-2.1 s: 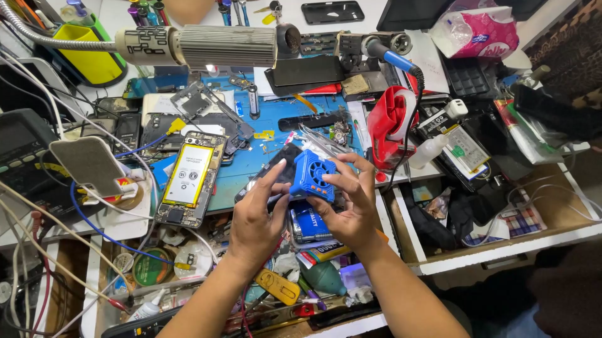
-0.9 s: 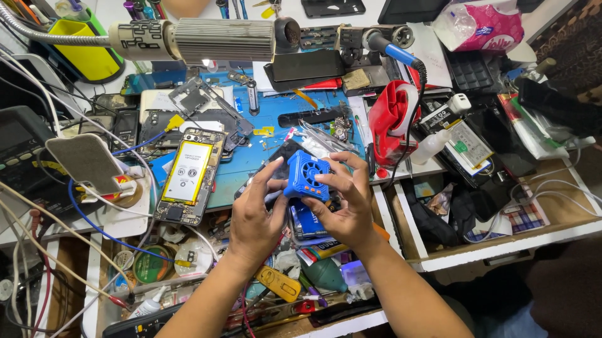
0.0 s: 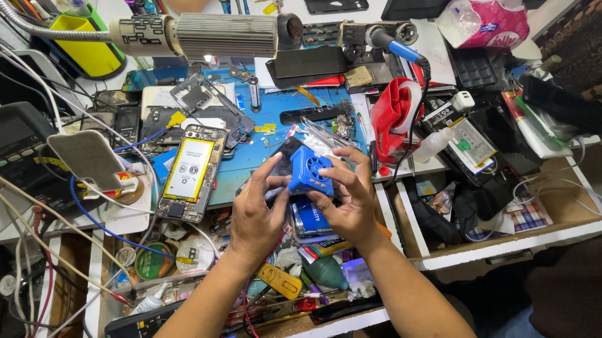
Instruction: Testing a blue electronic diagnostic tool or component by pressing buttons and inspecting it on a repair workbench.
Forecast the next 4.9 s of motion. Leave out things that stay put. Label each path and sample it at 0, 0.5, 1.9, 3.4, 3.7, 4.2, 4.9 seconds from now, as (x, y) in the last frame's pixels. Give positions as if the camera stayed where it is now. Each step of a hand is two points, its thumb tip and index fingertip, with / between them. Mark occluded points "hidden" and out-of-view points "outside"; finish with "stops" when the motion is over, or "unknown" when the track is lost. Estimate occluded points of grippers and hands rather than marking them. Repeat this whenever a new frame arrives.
left hand: (286, 189)/(278, 155) (289, 190)/(280, 155) (290, 190)/(294, 166) (288, 188)/(295, 162) (290, 188)/(295, 162) (288, 192)/(279, 157) (288, 190)/(278, 156)

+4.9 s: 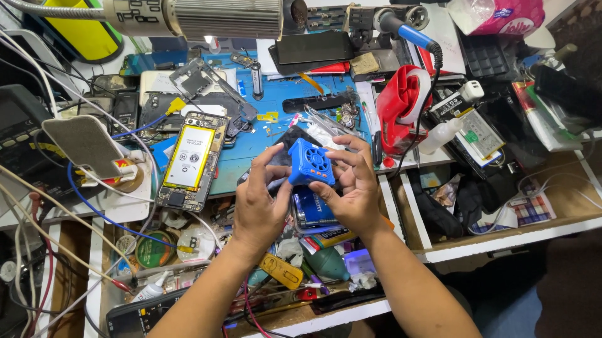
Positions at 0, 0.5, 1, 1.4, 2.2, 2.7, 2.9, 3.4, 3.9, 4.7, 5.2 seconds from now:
left hand: (291, 180)/(281, 145) (289, 179)/(275, 139) (292, 179)/(272, 135) (291, 178)/(271, 135) (291, 180)/(275, 136) (292, 180)/(277, 136) (292, 181)/(277, 136) (292, 180)/(277, 135) (292, 181)/(277, 135) (292, 180)/(275, 135) (293, 179)/(282, 139)
right hand: (311, 185)/(329, 156) (312, 184)/(331, 153) (318, 177)/(336, 146) (316, 179)/(335, 147) stops

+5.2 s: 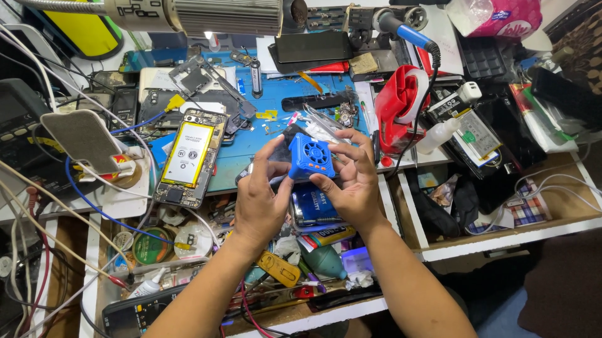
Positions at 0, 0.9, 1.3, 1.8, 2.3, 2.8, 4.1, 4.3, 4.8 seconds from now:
left hand: (291, 177)/(281, 137) (290, 176)/(294, 147) (290, 176)/(295, 147) (292, 176)/(296, 145) stops
right hand: (310, 179)/(330, 149) (312, 177)/(329, 151) (311, 177)/(328, 151) (313, 176)/(326, 154) (311, 176)/(324, 155) stops

